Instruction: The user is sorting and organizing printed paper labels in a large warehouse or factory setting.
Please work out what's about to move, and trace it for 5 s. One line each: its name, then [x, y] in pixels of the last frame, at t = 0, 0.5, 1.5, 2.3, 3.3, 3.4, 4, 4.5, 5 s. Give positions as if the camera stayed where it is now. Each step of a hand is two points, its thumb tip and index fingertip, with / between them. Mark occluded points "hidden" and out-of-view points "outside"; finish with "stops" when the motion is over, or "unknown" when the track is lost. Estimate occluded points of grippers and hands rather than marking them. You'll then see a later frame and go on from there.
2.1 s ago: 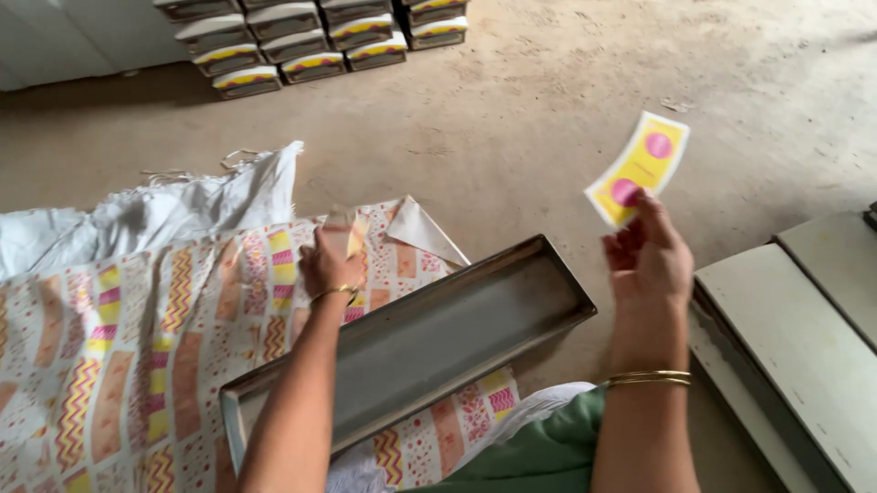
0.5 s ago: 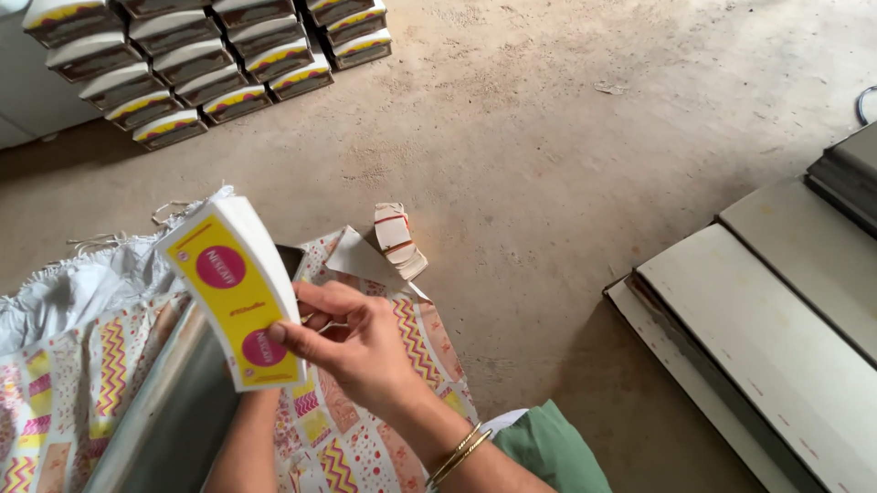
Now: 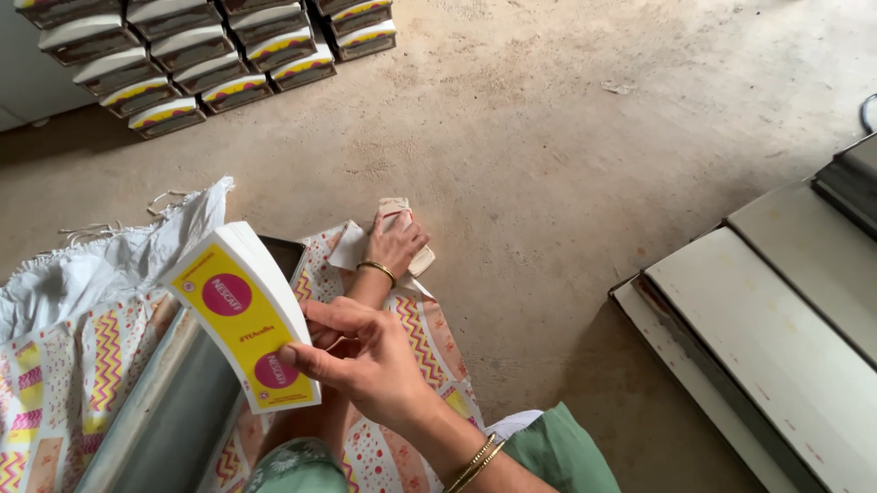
long metal tray: [178, 390] [178, 390] [309, 473] [340, 430] [285, 479] stops
rubber-banded paper bundle: [404, 236] [468, 350] [499, 380] [499, 380] [499, 380] [499, 380] hidden hidden hidden
stack of yellow labels: [248, 320] [252, 337] [246, 358] [246, 474] outside outside outside stops
left hand: [410, 254]/[440, 233] [465, 357]/[473, 328] [368, 465]/[383, 446] outside outside outside outside outside outside
right hand: [287, 355]/[283, 315] [298, 364]/[289, 327] [281, 382]/[286, 337] [255, 480]/[276, 446] outside outside outside outside outside

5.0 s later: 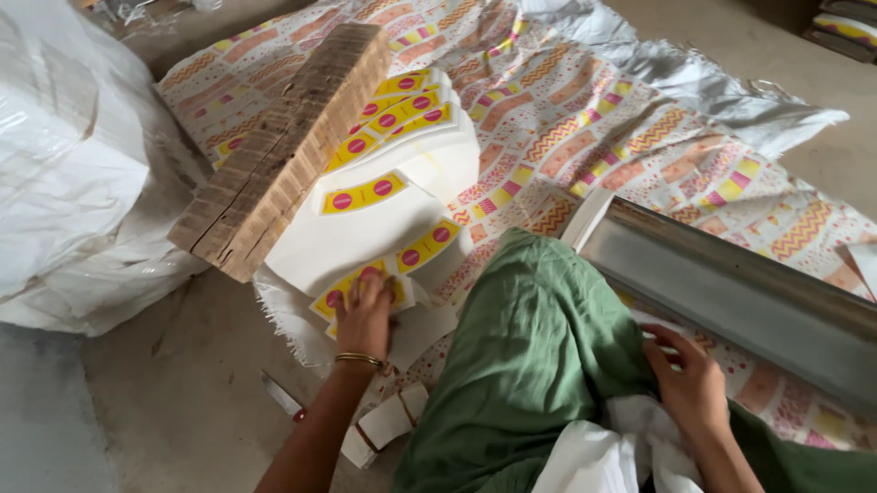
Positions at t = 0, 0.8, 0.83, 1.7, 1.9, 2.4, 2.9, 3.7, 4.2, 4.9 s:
stack of yellow labels: [426, 245] [426, 245] [426, 245] [424, 246] [420, 244] [424, 247] [422, 250] [432, 250] [467, 219] [540, 307]
stack of yellow labels: [359, 293] [350, 287] [349, 289] [362, 284] [354, 279] [359, 289] [357, 295] [360, 283] [336, 268] [370, 296]
left hand: [394, 320]/[386, 275] [365, 288]/[358, 270] [364, 285]/[358, 270] [367, 295]/[368, 268] [364, 295]/[366, 272] [380, 306]/[375, 274] [374, 308]/[367, 274] [360, 303]/[368, 264] [345, 289]/[337, 273] [435, 288]/[418, 252]
right hand: [652, 345]/[646, 328] [644, 341]/[645, 328] [645, 340]/[645, 328] [436, 252]/[432, 259] [430, 250]/[429, 260] [419, 239]/[422, 245] [420, 243]/[423, 249] [433, 242]/[436, 249] [473, 211]/[465, 212] [543, 317]/[536, 290]

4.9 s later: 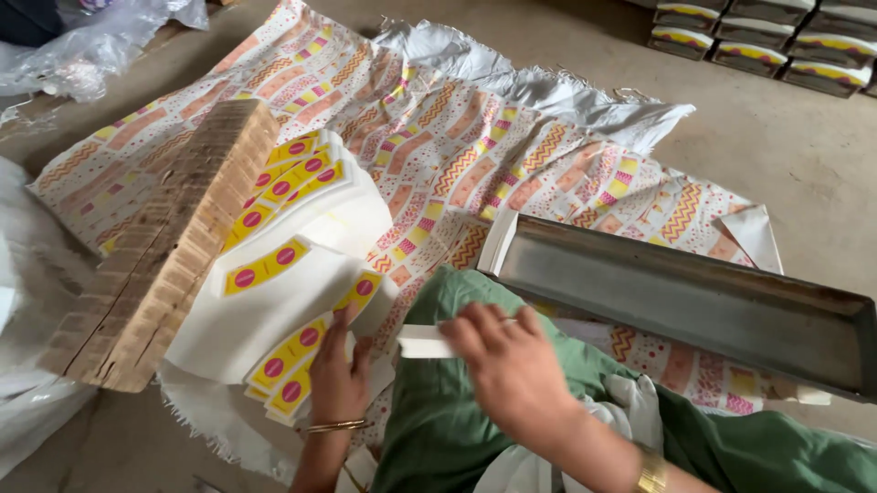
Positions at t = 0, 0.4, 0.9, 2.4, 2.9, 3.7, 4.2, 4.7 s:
stack of yellow labels: [459, 341] [466, 338] [470, 332] [582, 336] [784, 335] [593, 256] [543, 238] [538, 224]
left hand: [367, 339]/[344, 306] [363, 353]/[384, 308] [380, 340]/[390, 294] [534, 281]/[537, 250] [663, 397]/[653, 392] [498, 233]/[493, 234] [510, 229]/[509, 225] [510, 258]/[530, 206]
right hand: [467, 349]/[454, 324] [453, 340]/[446, 322] [458, 337]/[449, 315] [602, 342]/[605, 324] [817, 340]/[827, 333] [599, 256]/[608, 254] [542, 234]/[549, 234] [538, 249]/[550, 217]

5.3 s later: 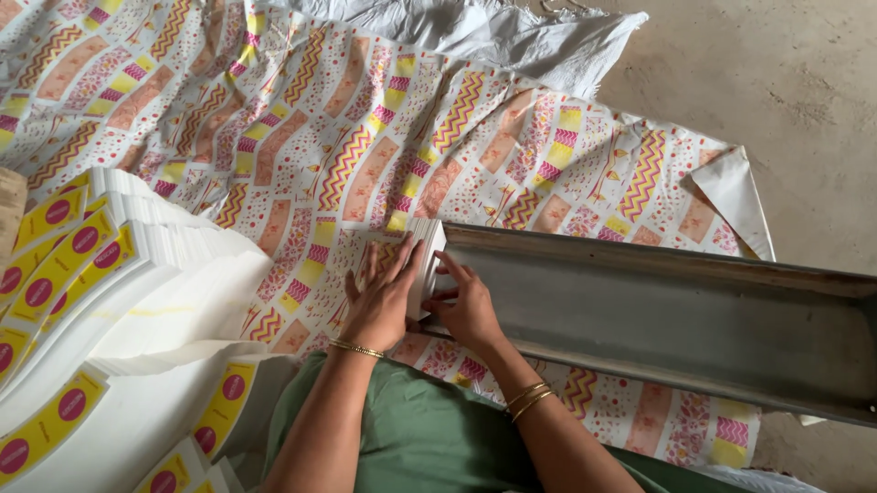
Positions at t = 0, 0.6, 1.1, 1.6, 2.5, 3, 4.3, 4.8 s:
left hand: [391, 305]/[419, 243] [247, 386]/[217, 338] outside outside outside [539, 457]/[540, 428] outside/[495, 460] [211, 458]/[230, 402]
right hand: [429, 305]/[436, 250] [521, 263]/[514, 230] [605, 301]/[596, 270] [648, 417]/[645, 380] outside [567, 489]/[573, 481] [569, 484]/[550, 457] [650, 415]/[633, 403]

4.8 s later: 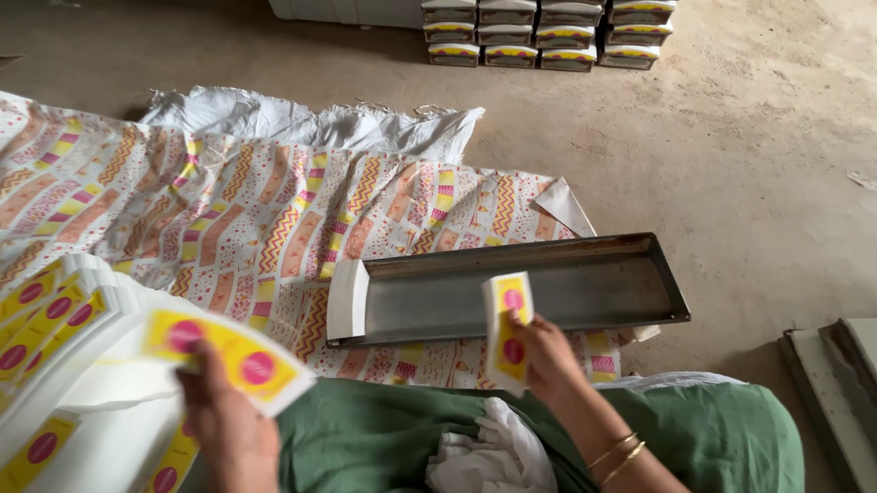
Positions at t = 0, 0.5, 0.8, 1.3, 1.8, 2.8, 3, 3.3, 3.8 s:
stack of yellow labels: [508, 331] [457, 362] [476, 348] [754, 442] [811, 475] [802, 462] [808, 465] [794, 462] [785, 446]
left hand: [208, 345]/[212, 334] [453, 347]/[436, 340] [454, 328]/[431, 290] [756, 480]/[783, 411] [728, 428]/[710, 371] [810, 407]/[776, 383] [817, 410]/[792, 377] [801, 413]/[786, 387] [796, 417]/[796, 390]
right hand: [512, 314]/[505, 318] [474, 341]/[453, 342] [469, 357]/[464, 329] outside/[778, 423] [769, 478]/[792, 430] outside outside outside [768, 471]/[817, 427]

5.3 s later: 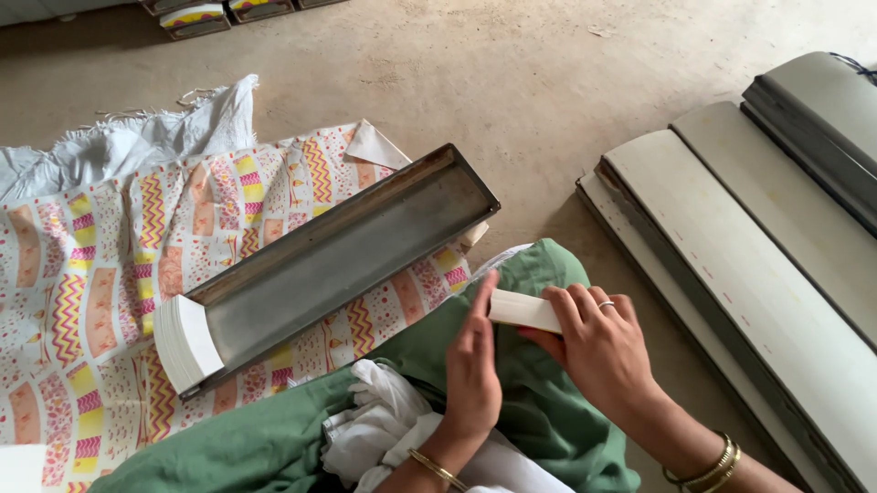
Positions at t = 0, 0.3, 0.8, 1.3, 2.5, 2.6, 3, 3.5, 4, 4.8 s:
stack of yellow labels: [545, 314] [550, 314] [546, 318] [555, 322] [181, 331] [177, 331] [177, 337] [182, 341] stops
left hand: [477, 312]/[492, 277] [467, 318]/[484, 276] [495, 286]/[496, 241] [562, 284]/[538, 261] [128, 362]/[125, 354] [137, 353]/[137, 347] [157, 356]/[129, 348] [187, 370]/[142, 330] [146, 399]/[154, 338] [151, 404]/[170, 343]
right hand: [524, 330]/[550, 291] [528, 333]/[551, 296] [533, 337]/[553, 302] [544, 332]/[574, 300] [173, 339]/[205, 318] [167, 341]/[198, 324] [176, 348]/[190, 313] [207, 340]/[205, 315] [198, 344]/[195, 319] [200, 342]/[199, 326]

